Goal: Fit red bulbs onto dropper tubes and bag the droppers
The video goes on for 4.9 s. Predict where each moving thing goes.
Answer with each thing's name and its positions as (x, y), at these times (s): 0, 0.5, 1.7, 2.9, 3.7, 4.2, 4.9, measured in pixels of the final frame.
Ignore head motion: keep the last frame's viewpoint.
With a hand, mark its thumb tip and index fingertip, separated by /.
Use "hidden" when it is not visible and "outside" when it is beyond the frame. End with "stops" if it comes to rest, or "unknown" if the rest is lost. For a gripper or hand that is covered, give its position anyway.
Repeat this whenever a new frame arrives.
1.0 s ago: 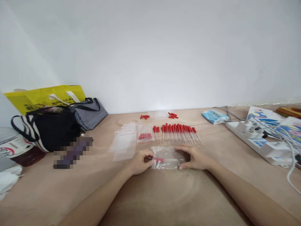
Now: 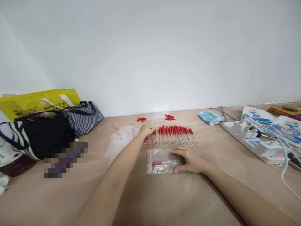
red-bulb dropper: (152, 138) (136, 148) (157, 160) (164, 159) stops
red-bulb dropper: (154, 139) (154, 139) (154, 139) (153, 138) (135, 152) (143, 152) (160, 156)
left hand: (154, 126)/(152, 125) (133, 139)/(129, 139) (151, 163)/(149, 160) (151, 131)/(150, 131) (129, 144)/(126, 144) (137, 148)/(133, 148) (151, 155)/(149, 155)

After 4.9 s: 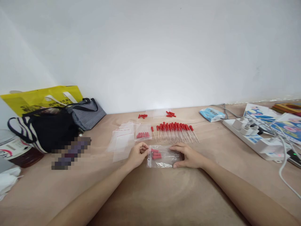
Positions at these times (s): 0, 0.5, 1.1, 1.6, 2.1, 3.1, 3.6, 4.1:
red-bulb dropper: (154, 134) (154, 134) (151, 127) (137, 147) (148, 156) (162, 161) stops
left hand: (151, 150)/(149, 150) (150, 135)/(149, 136) (149, 122)/(149, 119) (132, 138)/(129, 137) (140, 152)/(138, 151) (153, 160)/(151, 161) (155, 136)/(154, 136) (160, 129)/(159, 123)

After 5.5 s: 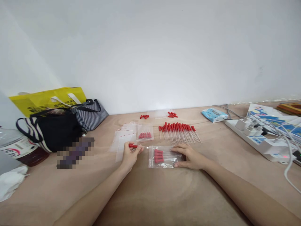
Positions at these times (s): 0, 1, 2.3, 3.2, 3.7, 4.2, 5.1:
clear zip bag: (165, 157) (164, 157) (165, 157) (165, 157) (163, 158) (163, 159) (145, 158)
red-bulb dropper: (140, 147) (152, 150) (161, 151) (164, 151) (164, 151) (164, 151) hidden
left hand: (142, 145)/(133, 144) (148, 151)/(148, 142) (150, 148)/(148, 149) (155, 149)/(153, 149) (153, 147)/(149, 152) (156, 153)/(155, 147) (140, 160)/(139, 157)

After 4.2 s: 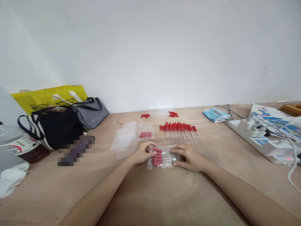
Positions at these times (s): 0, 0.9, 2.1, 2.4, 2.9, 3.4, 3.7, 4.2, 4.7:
clear zip bag: (164, 158) (145, 157) (144, 134) stops
clear zip bag: hidden (123, 145) (136, 168) (140, 174) (154, 165) (155, 160) (156, 161) (158, 160) (158, 158)
left hand: (157, 152)/(156, 146) (141, 159)/(140, 156) unknown
right hand: (175, 167)/(169, 153) (175, 163)/(169, 150) (174, 165)/(168, 153) (173, 166)/(167, 153) (173, 175)/(167, 166) (173, 190)/(159, 167) (172, 178)/(165, 167) (170, 123)/(170, 124) (176, 119)/(176, 123)

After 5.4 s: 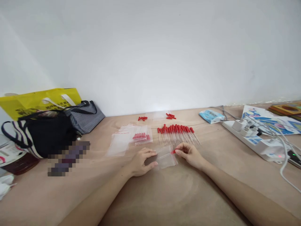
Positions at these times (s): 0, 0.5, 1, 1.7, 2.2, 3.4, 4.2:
red-bulb dropper: (166, 155) (161, 160) stops
red-bulb dropper: hidden hidden (182, 130) (188, 142) (169, 151) (163, 159) (163, 159)
red-bulb dropper: hidden hidden hidden hidden hidden (184, 131) (167, 153)
left hand: (157, 165)/(158, 156) (156, 172)/(161, 156) (154, 169)/(159, 156) stops
right hand: (175, 151)/(177, 152) (174, 155)/(174, 158) (176, 126)/(176, 124) (195, 130)/(195, 134) (180, 145)/(182, 145) (180, 123)/(181, 124) (175, 149)/(177, 149)

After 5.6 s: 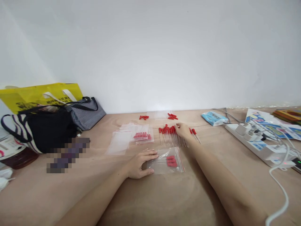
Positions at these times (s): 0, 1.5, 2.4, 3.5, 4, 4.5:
red-bulb dropper: (179, 134) (189, 147) (164, 155) (162, 157) stops
red-bulb dropper: hidden hidden hidden (192, 134) (187, 145) (183, 146)
right hand: (175, 126)/(174, 126) (199, 136)/(199, 139) (173, 151)/(174, 152) (190, 131)/(192, 124) (187, 142)/(192, 136) (185, 144)/(191, 141)

